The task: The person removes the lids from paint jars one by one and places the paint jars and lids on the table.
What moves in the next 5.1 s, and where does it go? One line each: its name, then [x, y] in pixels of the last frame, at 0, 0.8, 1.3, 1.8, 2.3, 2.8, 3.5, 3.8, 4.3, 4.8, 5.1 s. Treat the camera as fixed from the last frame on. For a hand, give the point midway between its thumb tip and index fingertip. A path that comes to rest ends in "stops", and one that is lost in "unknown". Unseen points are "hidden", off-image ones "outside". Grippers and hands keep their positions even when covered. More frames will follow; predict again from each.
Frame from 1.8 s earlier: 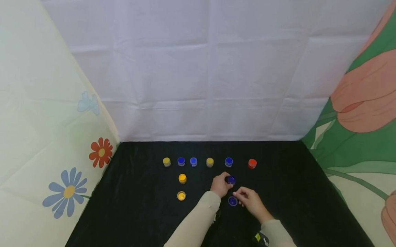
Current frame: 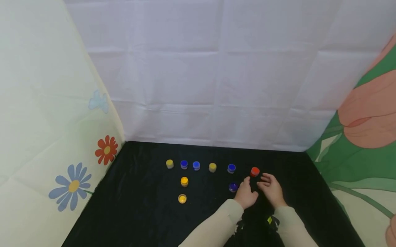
red paint jar: [254, 174] [255, 175] [254, 179] [253, 187] [239, 201] [220, 206] [209, 205] stops
red jar lid: [255, 171] [256, 172] [254, 176] [254, 184] [239, 199] [220, 203] [209, 202] stops
left hand: [262, 185] [261, 181] [258, 179] [259, 184] [244, 197] [227, 203] [216, 203] stops
right hand: [270, 179] [264, 175] [263, 178] [263, 186] [246, 200] [228, 205] [217, 205] stops

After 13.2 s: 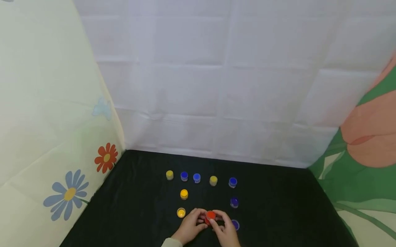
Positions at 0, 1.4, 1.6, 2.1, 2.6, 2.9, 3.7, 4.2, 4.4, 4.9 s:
red paint jar: [208, 220] [208, 200] [209, 198] stops
red jar lid: [211, 215] [207, 222] stops
left hand: [217, 221] [217, 201] [218, 199] [217, 198] [216, 198] [216, 198] [219, 194] [234, 183] [237, 181] [240, 184]
right hand: [219, 216] [212, 222] [211, 224] [212, 224] [213, 225] [212, 224] [230, 199] [246, 183] [248, 183] [244, 185]

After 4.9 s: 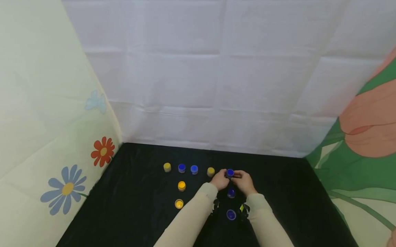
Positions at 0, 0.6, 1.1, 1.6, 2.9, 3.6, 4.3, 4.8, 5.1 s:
blue paint jar: [230, 176] [231, 172] [229, 179] [220, 212] [215, 225] stops
blue jar lid: [230, 172] [231, 168] [229, 176] [220, 208] [215, 221] stops
left hand: [237, 176] [236, 170] [235, 178] [227, 211] [222, 225] [222, 223] stops
right hand: [241, 176] [242, 172] [239, 180] [231, 213] [226, 223] [226, 227] stops

